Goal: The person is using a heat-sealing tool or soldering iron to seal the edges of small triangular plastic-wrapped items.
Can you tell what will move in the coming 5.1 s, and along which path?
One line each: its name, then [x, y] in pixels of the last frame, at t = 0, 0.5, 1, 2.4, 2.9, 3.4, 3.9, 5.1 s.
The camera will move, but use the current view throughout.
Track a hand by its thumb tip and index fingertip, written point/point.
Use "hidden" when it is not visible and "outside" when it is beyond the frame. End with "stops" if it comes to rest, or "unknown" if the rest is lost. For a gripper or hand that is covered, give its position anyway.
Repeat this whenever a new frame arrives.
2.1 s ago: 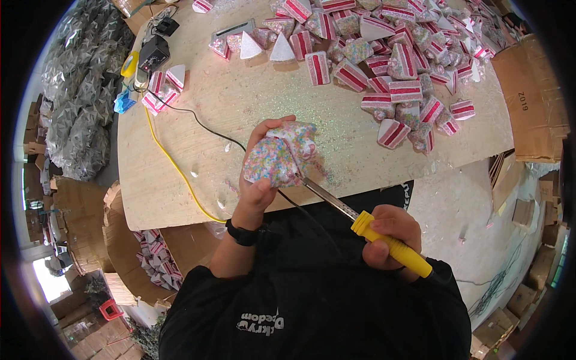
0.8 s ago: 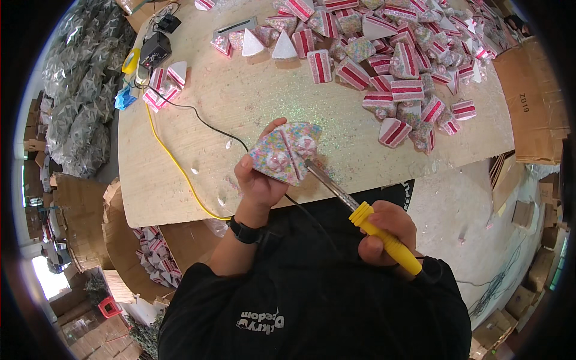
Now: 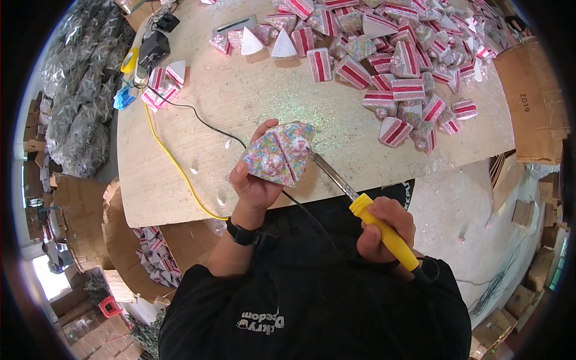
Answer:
yellow-handled soldering iron: [362, 206] [359, 204] [361, 206] [358, 200] [359, 207] [360, 213] [357, 217] [369, 200]
pair of sprinkled cake-slice ornaments: [279, 153] [272, 155] [269, 157] [270, 153] [272, 153] [266, 155] [265, 157] [255, 150]
left hand: [235, 162]/[275, 118] [246, 175]/[270, 118] [250, 183]/[267, 120] [237, 172]/[269, 118] [218, 158]/[269, 117] [216, 158]/[269, 120] [207, 163]/[268, 120] [203, 158]/[256, 121]
right hand: [357, 229]/[373, 210] [356, 224]/[371, 207] [358, 226]/[373, 208] [358, 222]/[371, 202] [355, 233]/[371, 209] [354, 241]/[368, 215] [352, 248]/[368, 220] [367, 233]/[381, 206]

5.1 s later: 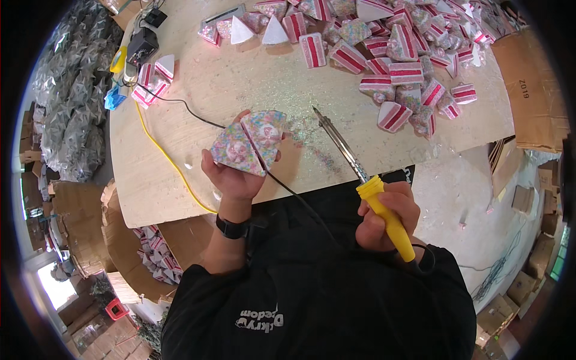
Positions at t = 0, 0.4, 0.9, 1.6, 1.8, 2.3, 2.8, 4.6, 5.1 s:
yellow-handled soldering iron: [371, 189] [366, 185] [344, 177] [292, 184] [294, 180] [301, 175] [290, 167] [383, 145] [354, 105]
pair of sprinkled cake-slice ornaments: [249, 141] [248, 147] [231, 165] [190, 206] [173, 217] [136, 242] hidden hidden hidden
pair of sprinkled cake-slice ornaments: [259, 33] [259, 33] [259, 33] [259, 33] [259, 33] [259, 33] [259, 33] [252, 57] [288, 144]
left hand: [196, 152]/[249, 111] [192, 157]/[250, 111] [177, 182]/[229, 127] [156, 234]/[175, 176] [151, 248]/[155, 192] [132, 277]/[122, 236] [155, 198]/[154, 193] [262, 66]/[248, 67] [250, 130]/[288, 132]
right hand: [370, 224]/[384, 195] [366, 216]/[378, 188] [348, 206]/[356, 180] [307, 208]/[303, 183] [310, 202]/[304, 180] [315, 192]/[310, 173] [297, 191]/[288, 178] [368, 171]/[367, 159] [317, 165]/[338, 127]

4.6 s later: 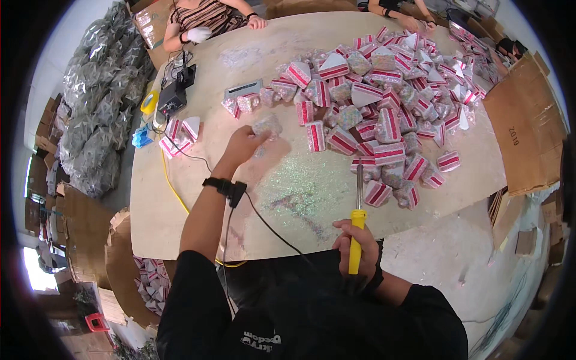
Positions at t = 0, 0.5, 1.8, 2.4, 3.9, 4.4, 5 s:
yellow-handled soldering iron: [358, 217] [334, 186] [323, 195] [327, 196] [291, 235] [291, 225] [323, 203]
pair of sprinkled cake-slice ornaments: [265, 133] [285, 213] [295, 233] [296, 231] [289, 256] [285, 251] [296, 221]
left hand: [272, 142]/[261, 140] [257, 197]/[287, 203] [284, 220]/[310, 217] [280, 210]/[307, 215] [291, 231]/[309, 239] [277, 222]/[302, 233] [267, 203]/[304, 198]
right hand: [346, 238]/[344, 228] [304, 231]/[320, 203] [296, 234]/[312, 208] [307, 263]/[314, 216] [298, 282]/[290, 251] [293, 266]/[288, 246] [295, 241]/[309, 218]

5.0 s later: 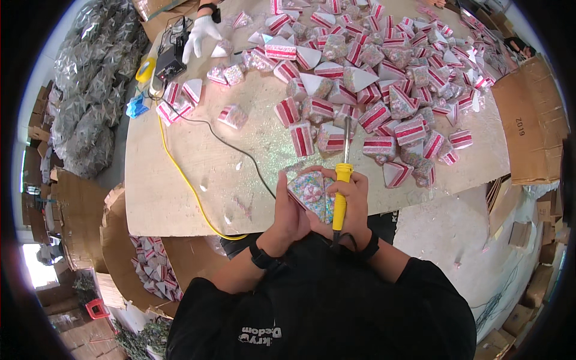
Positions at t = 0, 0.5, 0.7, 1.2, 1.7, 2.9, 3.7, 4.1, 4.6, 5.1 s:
yellow-handled soldering iron: [344, 172] [376, 176] [393, 190] [363, 227] [343, 228] [368, 206] [351, 252] [349, 251] [346, 248] [344, 246]
pair of sprinkled cake-slice ornaments: [314, 192] [324, 186] [308, 172] [296, 166] [287, 170] [275, 171] [281, 176] [282, 176] [276, 176] [277, 177]
left hand: [280, 171]/[320, 167] [287, 162]/[329, 160] [271, 154]/[312, 144] [254, 159]/[291, 138] [246, 166]/[281, 144] [233, 166]/[273, 143] [231, 172]/[272, 146] [234, 173]/[273, 145] [232, 178]/[267, 147] unknown
right hand: [312, 213]/[330, 188] [333, 224]/[359, 189] [389, 246]/[392, 194] [378, 263]/[374, 222] [360, 260]/[355, 228] [358, 238]/[365, 219] [348, 275]/[359, 260] [351, 264]/[353, 259] [340, 270]/[346, 255] [342, 269]/[350, 253]

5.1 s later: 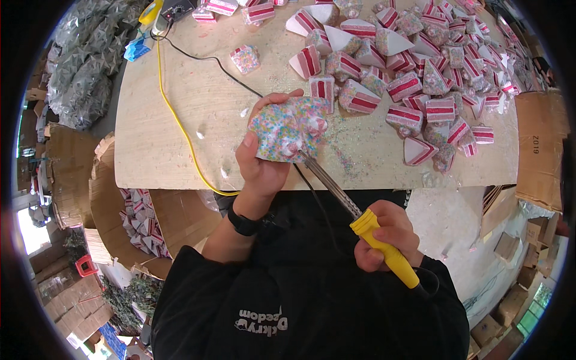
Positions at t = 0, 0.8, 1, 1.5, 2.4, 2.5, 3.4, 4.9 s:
yellow-handled soldering iron: [365, 224] [385, 205] [378, 208] [377, 209] [375, 205] [376, 205] [372, 201] [361, 194]
pair of sprinkled cake-slice ornaments: [294, 129] [293, 131] [290, 130] [282, 129] [280, 133] [281, 133] [279, 133] [258, 141]
right hand: [359, 251]/[372, 234] [383, 244]/[392, 214] [379, 236]/[386, 215] [377, 232]/[391, 213] [369, 236]/[386, 210] [370, 234]/[389, 209] [371, 231]/[386, 204] [366, 227]/[372, 196]

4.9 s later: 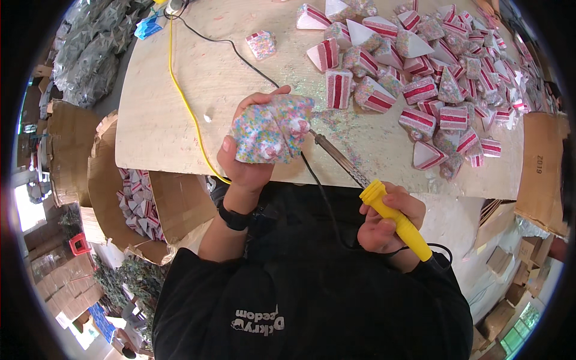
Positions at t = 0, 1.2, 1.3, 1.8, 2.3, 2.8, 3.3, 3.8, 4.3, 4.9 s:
yellow-handled soldering iron: [373, 193] [360, 190] [360, 190] [362, 191] [404, 168] [395, 165] [402, 163] [390, 162] [416, 176] [413, 178]
pair of sprinkled cake-slice ornaments: [273, 129] [267, 133] [267, 133] [265, 130] [260, 125] [242, 122] [134, 147] hidden hidden hidden
single sprinkled cake-slice ornament: [261, 44] [261, 44] [261, 44] [261, 44] [261, 44] [261, 44] [261, 44] [261, 44] [279, 47] [323, 117]
left hand: [223, 135]/[269, 91] [209, 129]/[260, 96] [209, 129]/[261, 96] [212, 124]/[260, 96] [215, 116]/[261, 96] [200, 118]/[240, 96] [146, 151]/[121, 127] [200, 122]/[178, 91] [283, 58]/[274, 31] [322, 124]/[310, 85]
right hand: [375, 228]/[384, 197] [365, 228]/[372, 197] [365, 227]/[372, 196] [365, 231]/[376, 196] [389, 210]/[401, 184] [378, 200]/[388, 185] [384, 198]/[395, 180] [372, 193]/[383, 182] [397, 200]/[406, 191] [399, 203]/[407, 191]

